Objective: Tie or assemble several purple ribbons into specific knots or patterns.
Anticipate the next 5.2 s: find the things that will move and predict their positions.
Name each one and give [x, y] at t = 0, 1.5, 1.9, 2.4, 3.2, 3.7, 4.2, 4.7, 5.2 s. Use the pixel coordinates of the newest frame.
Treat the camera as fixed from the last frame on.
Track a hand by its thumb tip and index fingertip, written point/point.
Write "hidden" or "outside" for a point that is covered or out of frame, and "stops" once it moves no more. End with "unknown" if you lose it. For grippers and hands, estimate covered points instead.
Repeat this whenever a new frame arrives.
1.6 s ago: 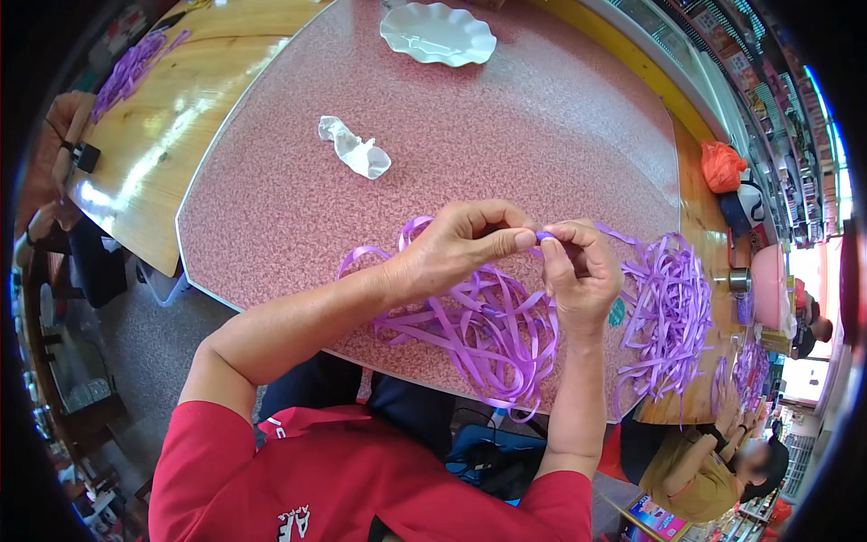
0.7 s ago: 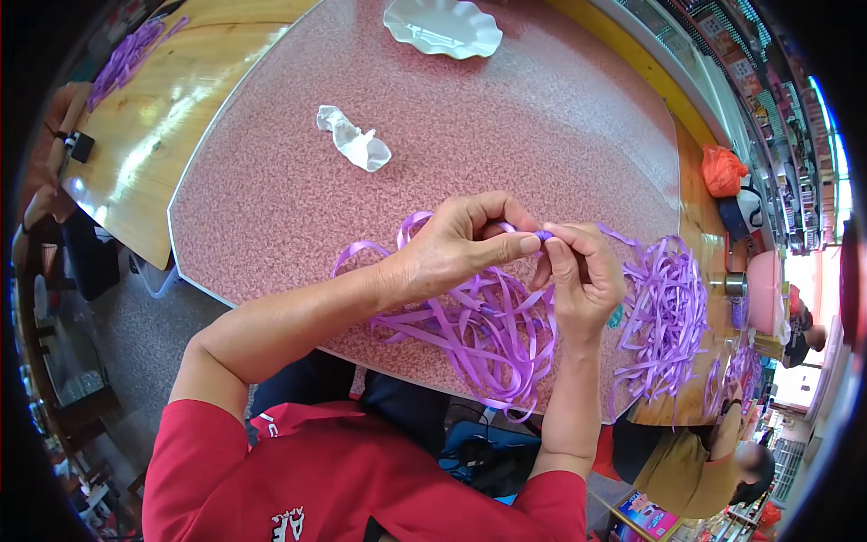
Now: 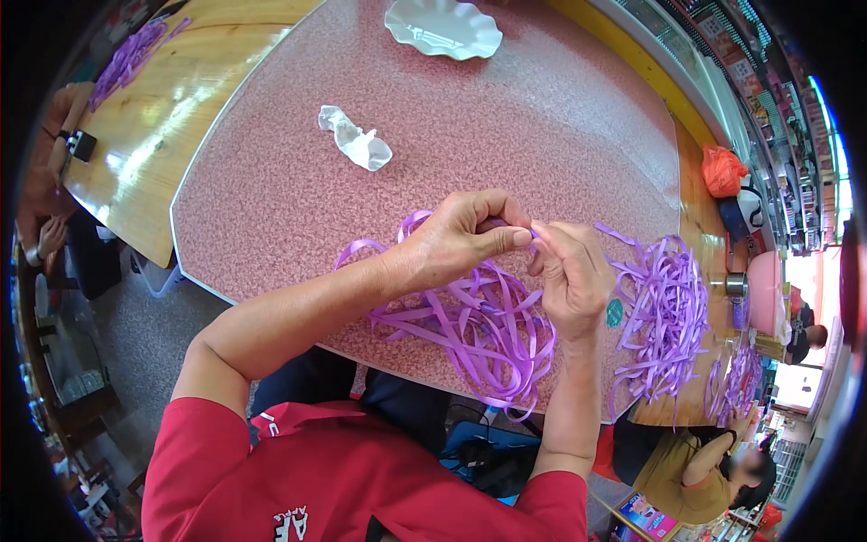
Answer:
left hand: [529, 237]/[523, 237] [523, 245]/[523, 236] [526, 248]/[529, 240] [527, 249]/[527, 240] [520, 246]/[518, 240] [527, 239]/[529, 235] [523, 250]/[521, 247] [515, 254]/[514, 246] [520, 238]/[516, 234]
right hand: [540, 239]/[538, 225] [545, 246]/[545, 237] [546, 248]/[547, 239] [546, 249]/[548, 239] [535, 247]/[536, 239] [539, 243]/[543, 232] [539, 251]/[545, 241] [541, 255]/[536, 247] [533, 242]/[535, 230]

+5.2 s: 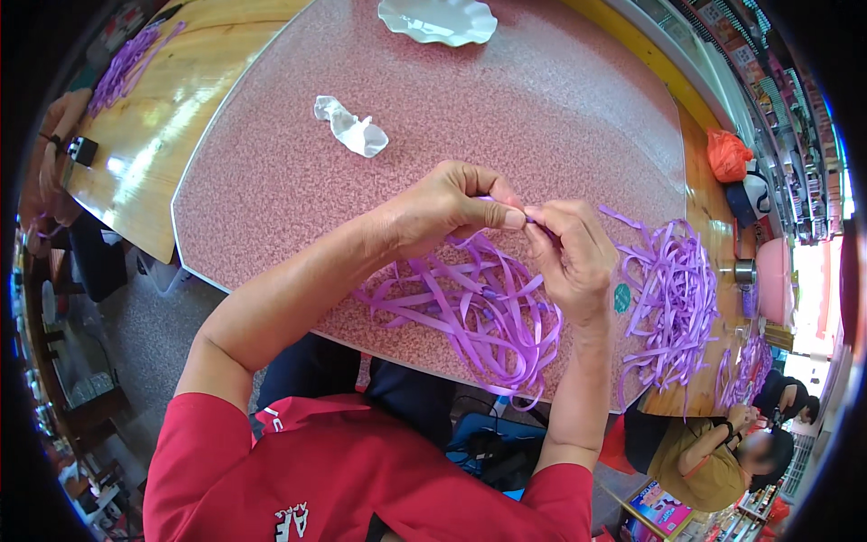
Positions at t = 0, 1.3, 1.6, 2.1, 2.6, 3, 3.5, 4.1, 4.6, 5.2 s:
purple ribbon: [527, 218] [518, 209] [519, 207] [541, 207] [522, 212] [559, 268] hidden hidden hidden hidden
bunch of purple ribbons: [481, 306] [481, 306] [481, 306] [481, 306] [481, 306] [481, 315] [354, 222] [155, 64] stops
left hand: [520, 221]/[517, 218] [516, 184]/[513, 219] [506, 177]/[513, 214] [521, 212]/[485, 230] [509, 222]/[474, 187] [470, 339]/[531, 284] [314, 183]/[327, 167] [190, 46]/[191, 36] [514, 278]/[516, 267] [511, 284]/[519, 276]
right hand: [535, 225]/[536, 212] [526, 220]/[528, 208] [535, 218]/[535, 209] [565, 227]/[547, 238] [562, 183]/[560, 176] [605, 183]/[589, 182] [602, 187]/[588, 187] [597, 190]/[587, 189] [582, 193]/[581, 192] [699, 296]/[702, 295]

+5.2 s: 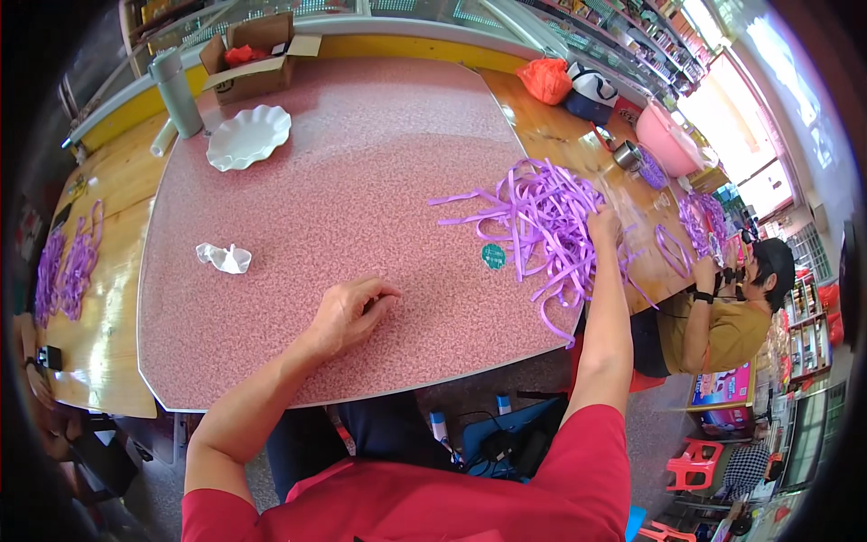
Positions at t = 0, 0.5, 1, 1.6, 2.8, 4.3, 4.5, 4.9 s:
purple ribbon: hidden [527, 165] [410, 242] [378, 247] [353, 224] [313, 310] [304, 311] [325, 328]
left hand: [389, 302]/[392, 293] [387, 297]/[391, 283] [386, 287]/[389, 269] [361, 258]/[370, 263] [267, 179]/[256, 160] [271, 323]/[280, 322] [298, 327]/[293, 321] [308, 345]/[309, 340]
right hand: [588, 204]/[593, 201] [538, 148]/[534, 151] [478, 189]/[475, 183] [390, 247]/[370, 221] [345, 224]/[349, 220] [341, 317]/[338, 311] [321, 327]/[321, 324] [321, 321]/[326, 322]

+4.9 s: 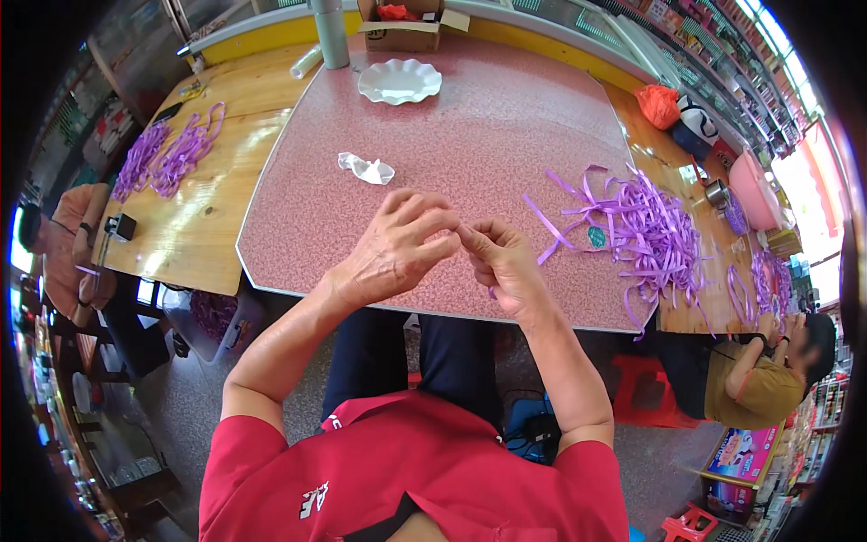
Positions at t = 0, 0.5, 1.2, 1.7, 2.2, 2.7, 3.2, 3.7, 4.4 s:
purple ribbon: [463, 238] [462, 218] [463, 245] [454, 231] [455, 226] [452, 225] [462, 227] [479, 241] [487, 247]
left hand: [442, 250]/[450, 242] [438, 219]/[440, 219] [444, 259]/[450, 251] [438, 217]/[444, 222] [447, 229]/[451, 224] [448, 230]/[447, 219] [448, 234]/[451, 224] [455, 239]/[453, 226] [464, 245]/[458, 235]
right hand: [462, 231]/[462, 237] [481, 227]/[481, 225] [461, 235]/[463, 249] [462, 231]/[463, 227] [460, 232]/[466, 227] [460, 232]/[459, 227] [468, 232]/[461, 233] [469, 241]/[468, 231] [477, 244]/[475, 241]

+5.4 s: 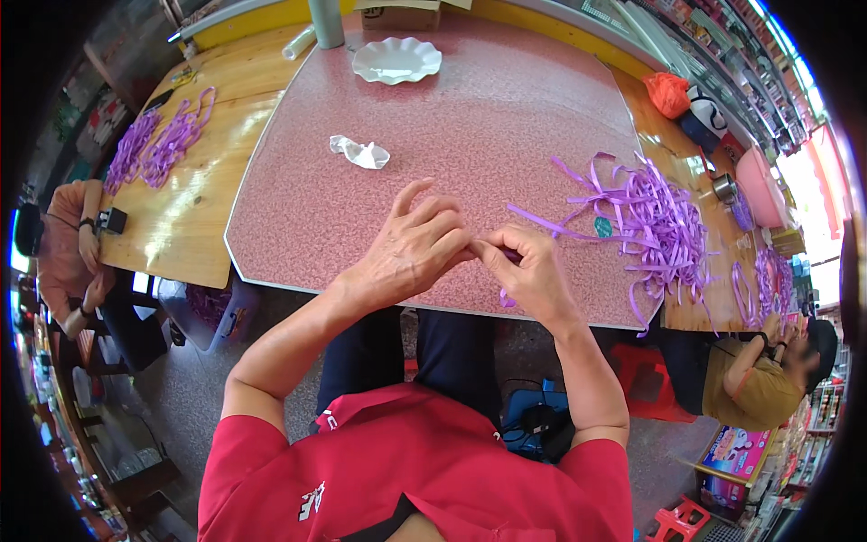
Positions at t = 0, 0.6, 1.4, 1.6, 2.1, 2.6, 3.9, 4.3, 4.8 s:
purple ribbon: [504, 255] [469, 259] [583, 216] [565, 221] [505, 230] [435, 228] [459, 243] [445, 223] [470, 255]
left hand: [468, 255]/[469, 235] [454, 265]/[452, 234] [482, 202]/[485, 196] [443, 204]/[449, 197] [390, 214]/[389, 215] [419, 224]/[418, 232] [425, 248]/[420, 238] [414, 223]/[423, 224] [438, 254]/[446, 245]
right hand: [480, 244]/[479, 245] [469, 258]/[474, 262] [724, 209]/[713, 199] [707, 217]/[696, 210] [642, 204]/[654, 194] [446, 229]/[441, 218] [448, 243]/[449, 237] [454, 235]/[451, 231] [456, 225]/[450, 245]

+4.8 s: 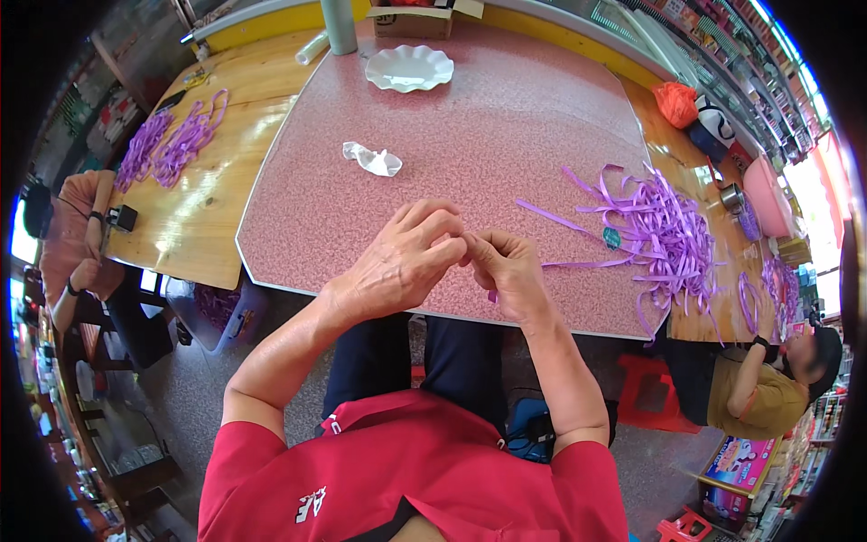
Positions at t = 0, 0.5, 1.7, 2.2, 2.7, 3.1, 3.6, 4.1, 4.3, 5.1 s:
purple ribbon: [481, 264] [474, 230] [469, 238] [470, 237] [482, 261] [492, 259] [490, 264] [472, 265] [462, 273] [437, 268]
left hand: [449, 262]/[458, 254] [455, 225]/[457, 228] [465, 240]/[462, 237] [455, 244]/[462, 239] [457, 254]/[454, 243] [465, 258]/[460, 248] [464, 258]/[459, 254] [454, 258]/[458, 253] [456, 279]/[459, 250] [348, 244]/[345, 220]
right hand: [467, 234]/[462, 254] [479, 232]/[477, 229] [478, 241]/[478, 242] [479, 241]/[471, 243] [473, 264]/[473, 252] [479, 261]/[478, 249] [475, 263]/[474, 252] [478, 268]/[477, 263] [471, 272]/[471, 270] [483, 260]/[479, 241]

